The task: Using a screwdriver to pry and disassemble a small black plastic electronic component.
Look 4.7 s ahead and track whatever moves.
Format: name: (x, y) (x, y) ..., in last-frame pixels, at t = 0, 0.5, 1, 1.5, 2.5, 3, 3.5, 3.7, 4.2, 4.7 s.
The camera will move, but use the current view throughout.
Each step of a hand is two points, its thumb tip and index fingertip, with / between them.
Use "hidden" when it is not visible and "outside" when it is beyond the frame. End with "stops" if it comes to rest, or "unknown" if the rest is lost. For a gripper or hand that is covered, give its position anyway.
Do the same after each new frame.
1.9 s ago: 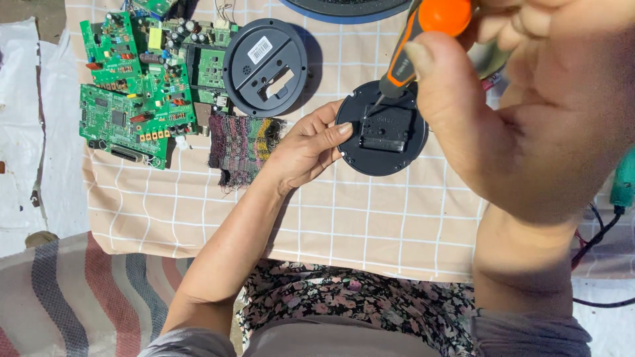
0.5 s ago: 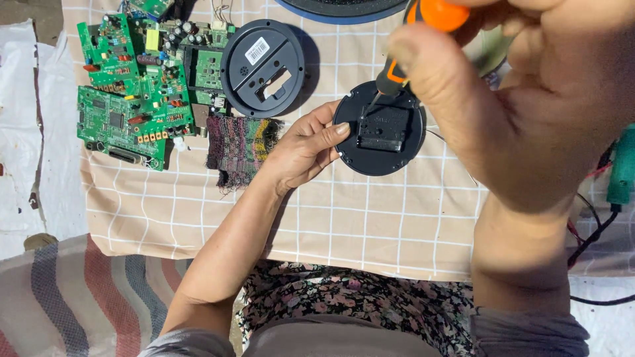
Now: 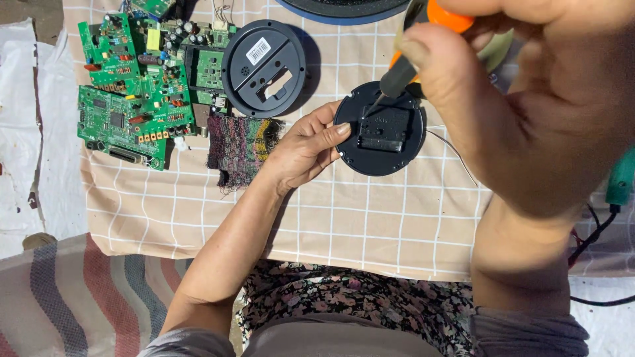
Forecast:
orange and black screwdriver: (403, 69) (408, 66) (403, 61) (394, 79) (392, 70) (400, 66) (403, 52) (390, 60) (388, 77) (400, 165)
left hand: (346, 129)/(360, 109) (346, 129)/(359, 109) (346, 130)/(359, 108) (346, 129)/(359, 107) (346, 129)/(359, 107) (347, 129)/(362, 107) (349, 128)/(363, 108) (347, 130)/(363, 108) (340, 125)/(360, 105) (337, 121)/(352, 96)
right hand: (417, 58)/(470, 20) (415, 61)/(466, 26) (412, 57)/(462, 21) (411, 69)/(460, 37) (400, 52)/(452, 14) (406, 41)/outside (419, 59)/outside (414, 85)/(435, 13) (390, 88)/(422, 41) (387, 178)/(408, 127)

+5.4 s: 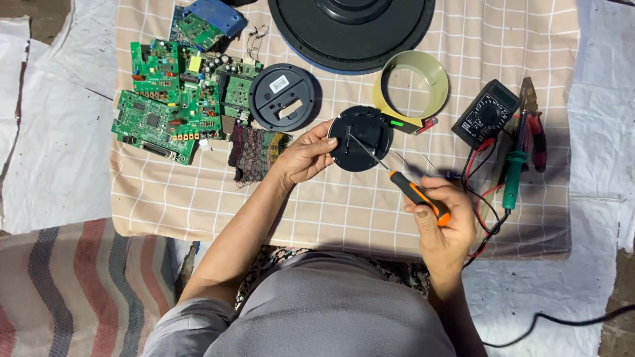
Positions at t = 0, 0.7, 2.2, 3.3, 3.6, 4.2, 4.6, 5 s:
orange and black screwdriver: (403, 182) (403, 191) (413, 194) (414, 190) (420, 188) stops
right hand: (421, 204)/(432, 195) (411, 208)/(419, 199) (432, 215)/(442, 206) (434, 209)/(442, 201) (441, 207)/(449, 199) (441, 206)/(449, 198) (445, 206)/(453, 198) (445, 206)/(454, 199)

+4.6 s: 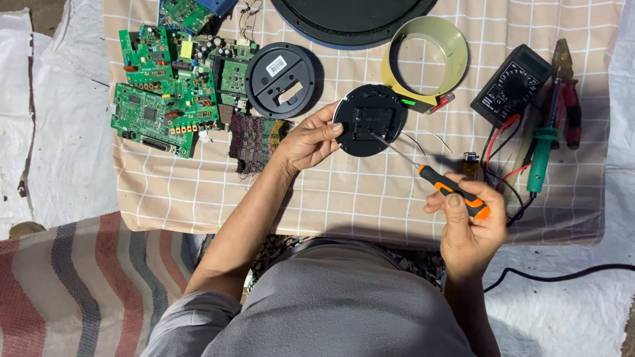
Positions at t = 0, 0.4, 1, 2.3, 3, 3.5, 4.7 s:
orange and black screwdriver: (430, 175) (431, 175) (431, 175) (444, 179) (437, 171) (441, 173) (423, 167)
right hand: (455, 195)/(465, 186) (455, 195)/(466, 186) (456, 193)/(465, 185) (465, 204)/(483, 193) (461, 194)/(472, 184) (466, 197)/(480, 187) (440, 190)/(452, 175)

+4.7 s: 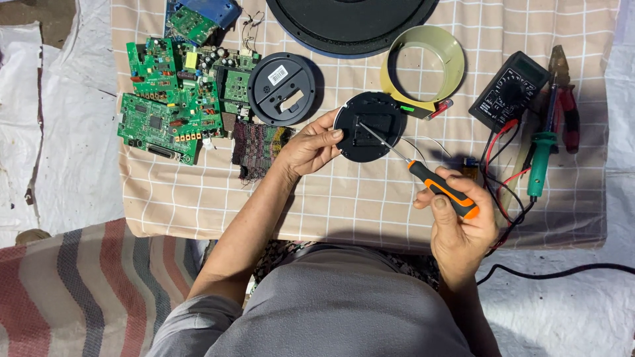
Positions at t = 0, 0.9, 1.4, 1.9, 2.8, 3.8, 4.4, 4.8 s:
orange and black screwdriver: (422, 173) (428, 175) (432, 176) (436, 174) (443, 174) (451, 177) (438, 184) (431, 179)
right hand: (438, 195)/(451, 181) (447, 198)/(460, 185) (451, 200)/(465, 185) (454, 197)/(468, 182) (463, 198)/(476, 183) (470, 203)/(487, 188) (460, 202)/(472, 190) (451, 197)/(462, 186)

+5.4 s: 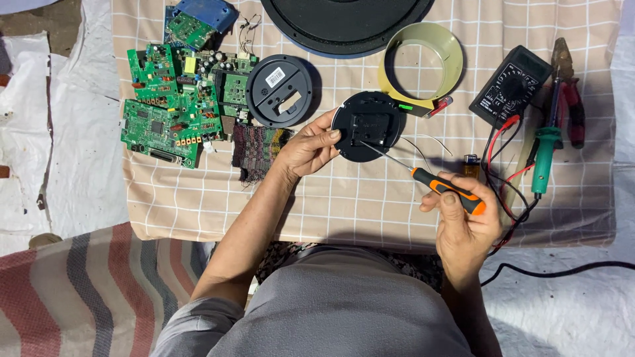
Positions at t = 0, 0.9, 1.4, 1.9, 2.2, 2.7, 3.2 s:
orange and black screwdriver: (425, 178) (412, 179) (405, 189) (399, 181) (419, 179) (409, 184) (410, 184)
right hand: (450, 193)/(458, 180) (407, 189)/(426, 175) (395, 194)/(403, 176) (391, 187)/(399, 170) (409, 184)/(418, 167) (399, 188)/(409, 172) (399, 187)/(410, 172)

